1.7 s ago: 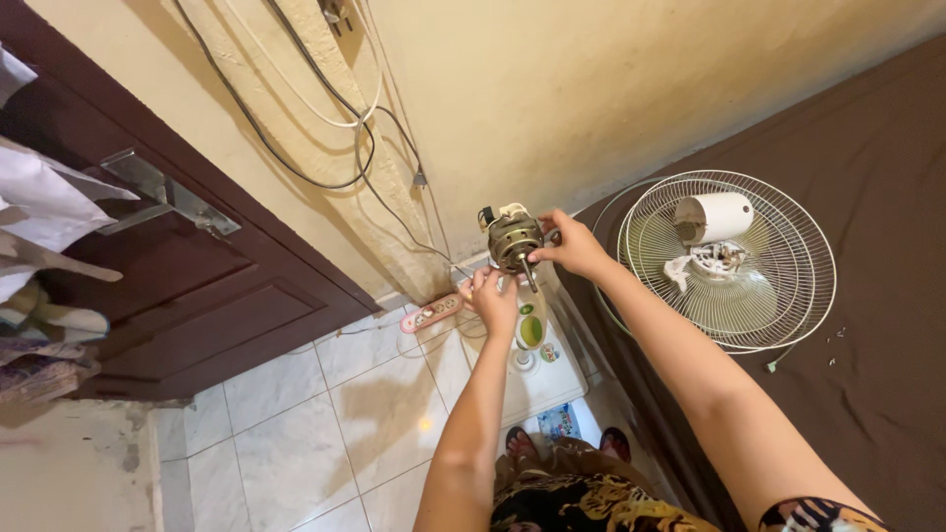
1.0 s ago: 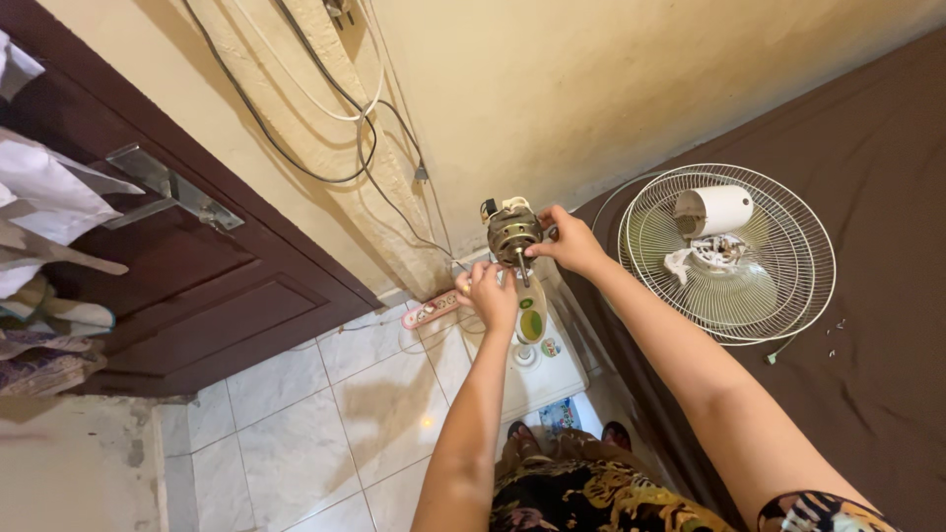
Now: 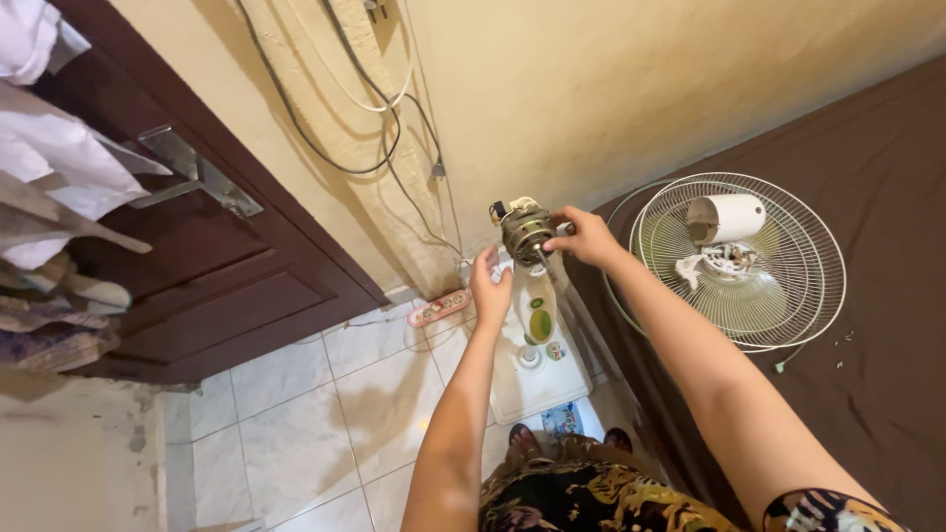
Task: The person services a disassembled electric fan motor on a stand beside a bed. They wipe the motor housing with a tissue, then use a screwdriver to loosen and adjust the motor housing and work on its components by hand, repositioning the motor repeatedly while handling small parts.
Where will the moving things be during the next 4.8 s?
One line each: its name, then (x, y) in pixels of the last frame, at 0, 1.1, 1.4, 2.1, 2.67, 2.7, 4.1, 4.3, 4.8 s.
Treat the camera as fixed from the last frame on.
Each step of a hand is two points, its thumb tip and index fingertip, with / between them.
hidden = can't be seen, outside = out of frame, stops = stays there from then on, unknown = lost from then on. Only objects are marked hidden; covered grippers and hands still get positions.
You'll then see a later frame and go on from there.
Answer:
fan motor on white stand: (526, 232) (524, 236) (520, 235) (519, 238) (522, 242) (523, 242) (529, 214) (525, 214) (515, 217)
screwdriver with dark handle: hidden (634, 242) (630, 238) (620, 227) (624, 238) (625, 239) hidden hidden hidden
left hand: (510, 266)/(495, 244) (528, 275)/(521, 256) (517, 271)/(512, 256) (496, 227)/(484, 228) (500, 235)/(492, 234) (500, 234)/(493, 233) (530, 248)/(530, 229) (526, 241)/(511, 225) (516, 242)/(489, 196)
right hand: (535, 244)/(543, 212) (560, 236)/(573, 228) (554, 231)/(563, 223) (546, 221)/(551, 211) (554, 225)/(546, 211) (554, 226)/(547, 214) (531, 243)/(547, 244) (541, 230)/(547, 230) (529, 234)/(531, 193)

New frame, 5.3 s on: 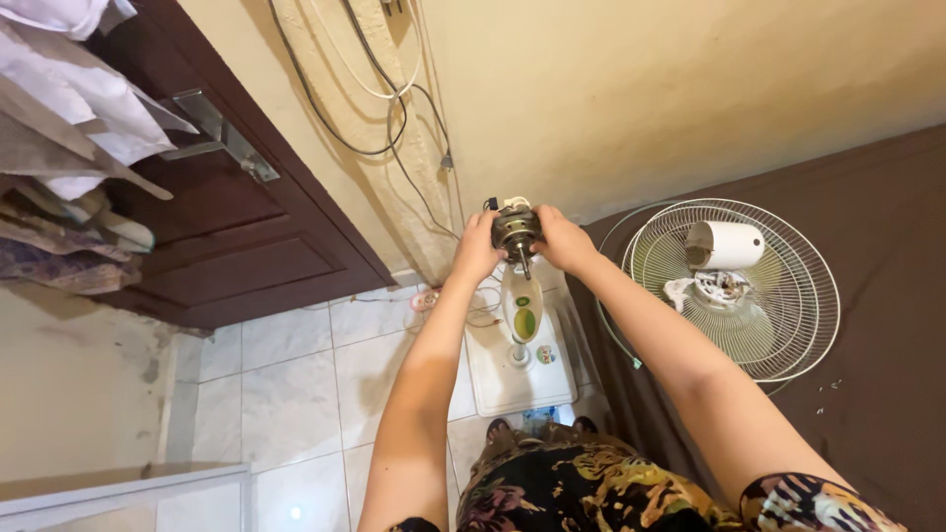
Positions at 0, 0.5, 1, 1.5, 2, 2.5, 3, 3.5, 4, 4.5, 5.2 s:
fan motor on white stand: (516, 229) (505, 235) (503, 250) (501, 245) (502, 241) (487, 228) (494, 231) (510, 233) (520, 235) stops
screwdriver with dark handle: hidden hidden (580, 256) hidden hidden hidden hidden (536, 283) (554, 276) (566, 276) (564, 276)
left hand: (507, 253)/(500, 211) (494, 264)/(483, 220) (483, 277)/(471, 238) (490, 257)/(467, 221) (489, 248)/(455, 210) (484, 253)/(476, 238) (486, 247)/(480, 240) (515, 259)/(502, 256) (521, 255)/(515, 252) (529, 251)/(528, 237) (528, 254)/(529, 241)
right hand: (528, 246)/(529, 207) (517, 257)/(516, 218) (509, 270)/(507, 229) (499, 261)/(503, 221) (495, 257)/(497, 215) (499, 255)/(502, 229) (493, 257)/(495, 242) (513, 262)/(523, 254) (525, 263)/(533, 257) (534, 260)/(544, 257) (534, 266)/(545, 262)

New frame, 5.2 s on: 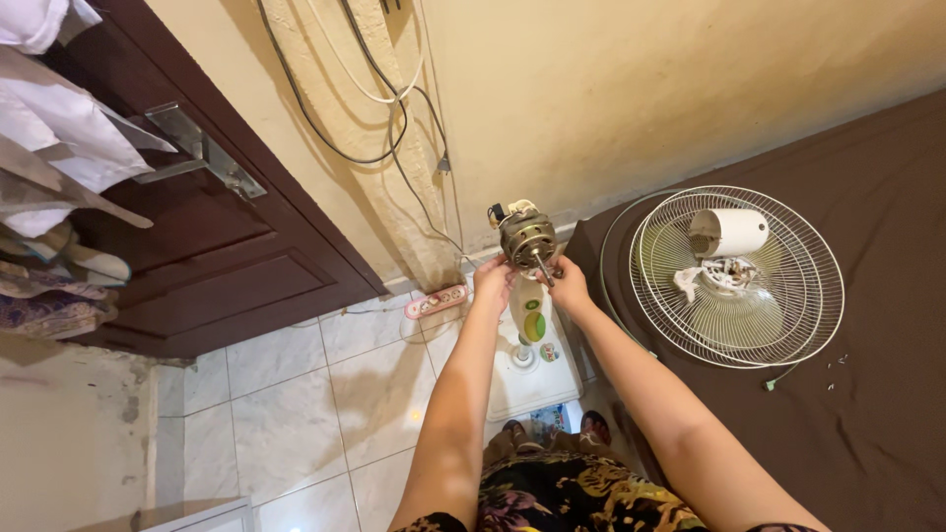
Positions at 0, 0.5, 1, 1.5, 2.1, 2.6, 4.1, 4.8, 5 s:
fan motor on white stand: (526, 236) (528, 237) (520, 230) (520, 230) (504, 226) (520, 209) (541, 215) stops
screwdriver with dark handle: (556, 272) (556, 272) (554, 269) (577, 280) (526, 224) (492, 243) (549, 243) (503, 259) (505, 262)
left hand: (517, 252)/(516, 238) (518, 251)/(518, 240) (480, 236)/(485, 258) (466, 244)/(475, 252) (490, 265)/(488, 248) (516, 259)/(511, 244) (542, 273)/(541, 249) (534, 241)/(517, 232) (539, 242)/(516, 230)
right hand: (525, 263)/(536, 259) (525, 262)/(535, 257) (530, 256)/(536, 255) (607, 233)/(586, 242) (514, 194)/(521, 201) (481, 247)/(484, 231) (546, 246)/(551, 233) (503, 268)/(505, 255) (504, 272)/(507, 259)

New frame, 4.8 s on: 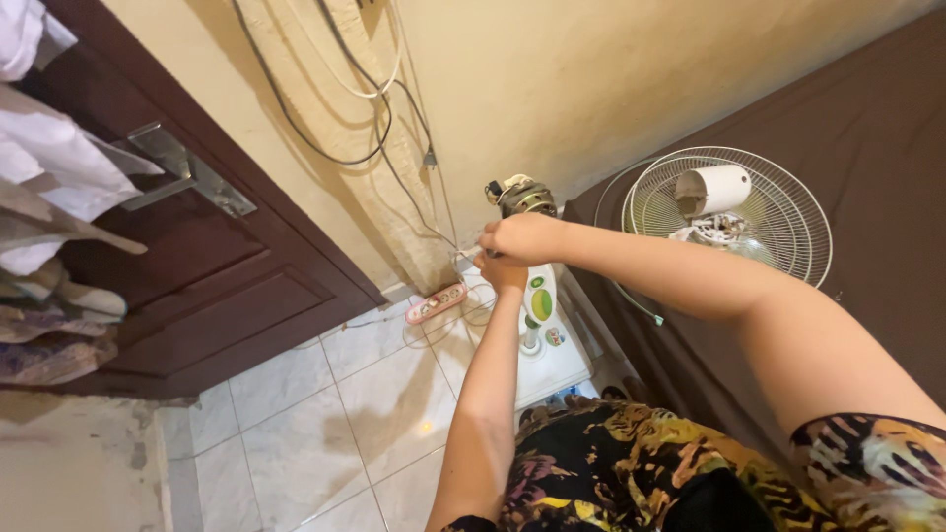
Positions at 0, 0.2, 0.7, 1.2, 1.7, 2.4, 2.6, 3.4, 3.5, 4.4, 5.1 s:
fan motor on white stand: (525, 199) (526, 202) (520, 200) (509, 216) (511, 220) (511, 223) (510, 223) (500, 227) (498, 230) (480, 235) (461, 238)
screwdriver with dark handle: (491, 253) (493, 256) (499, 240) (559, 240) (555, 267) (555, 271) (556, 269) (539, 275) (540, 275) (551, 280) (501, 316)
left hand: (519, 232)/(500, 226) (524, 233)/(499, 224) (519, 242)/(498, 228) (493, 232)/(484, 217) (497, 235)/(495, 233) (498, 238)/(496, 234) (497, 235)/(496, 229) (495, 216)/(493, 233) (492, 221)/(492, 236) (463, 234)/(449, 247) (425, 243)/(451, 256)
right hand: (492, 262)/(492, 249) (493, 266)/(495, 253) (486, 238)/(500, 226) (546, 214)/(538, 204) (523, 232)/(527, 236) (526, 234)/(529, 242) (536, 219)/(528, 235) (505, 211)/(514, 247) (501, 215)/(511, 249) (509, 250)/(507, 251) (462, 281)/(456, 278)

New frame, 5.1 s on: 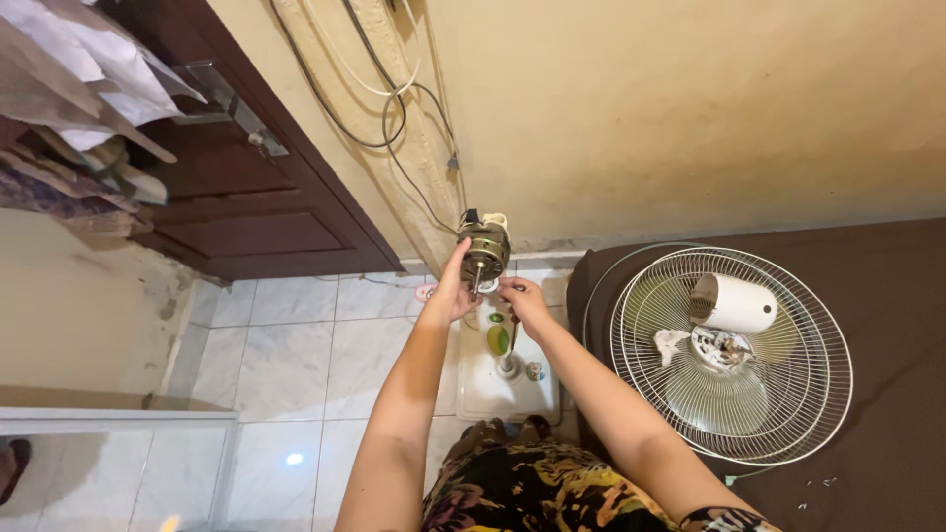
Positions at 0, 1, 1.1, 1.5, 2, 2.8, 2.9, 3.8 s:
fan motor on white stand: (485, 245) (497, 248) (498, 247) (502, 247) (519, 246) stops
screwdriver with dark handle: (514, 328) (532, 321) (537, 319) (570, 295) (590, 301) (662, 360) (674, 361) hidden
left hand: (470, 232)/(492, 253) (483, 233)/(495, 246) (484, 228)/(500, 243) (496, 229)/(502, 238) (482, 225)/(489, 255) (617, 274)/(625, 268) (645, 293)/(648, 291) (624, 320)/(628, 313)
right hand: (492, 281)/(489, 275) (542, 263)/(538, 273) (551, 261)/(548, 273) (559, 247)/(566, 263) (585, 257)/(583, 263) (703, 337)/(713, 337) (711, 342)/(710, 340) (710, 369)/(709, 377)

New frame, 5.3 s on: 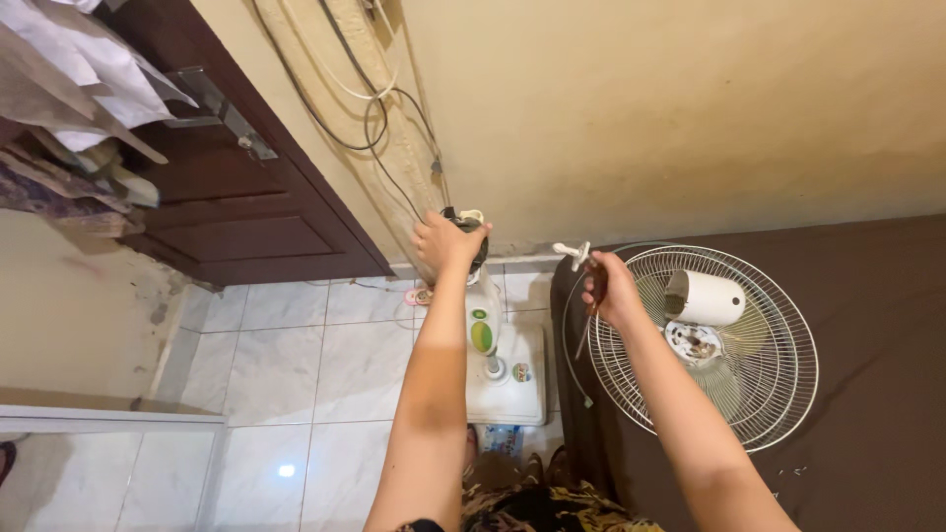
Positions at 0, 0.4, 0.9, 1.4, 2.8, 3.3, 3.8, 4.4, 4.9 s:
fan motor on white stand: (469, 238) (471, 248) (475, 276) (475, 287) (473, 294) stops
screwdriver with dark handle: (594, 300) (574, 301) (530, 310) (536, 313) (537, 302) (533, 299) (532, 300) (531, 301) (538, 308)
small white plastic knob piece: (573, 253) (557, 234) (516, 241) (528, 242) (496, 255) (501, 255) (505, 259) stops
left hand: (488, 224)/(429, 213) (500, 249)/(453, 239) (514, 288)/(468, 273) (519, 310)/(471, 293) (495, 257)/(490, 251) (502, 256)/(495, 246) (505, 261)/(499, 252) (507, 265)/(505, 252) (501, 270)/(510, 251)
right hand: (596, 250)/(596, 258) (576, 240)/(571, 238) (530, 248)/(536, 242) (546, 246)/(538, 246) (538, 232)/(509, 249) (535, 233)/(507, 249) (532, 234)/(506, 249) (520, 243)/(505, 247) (519, 267)/(514, 254)

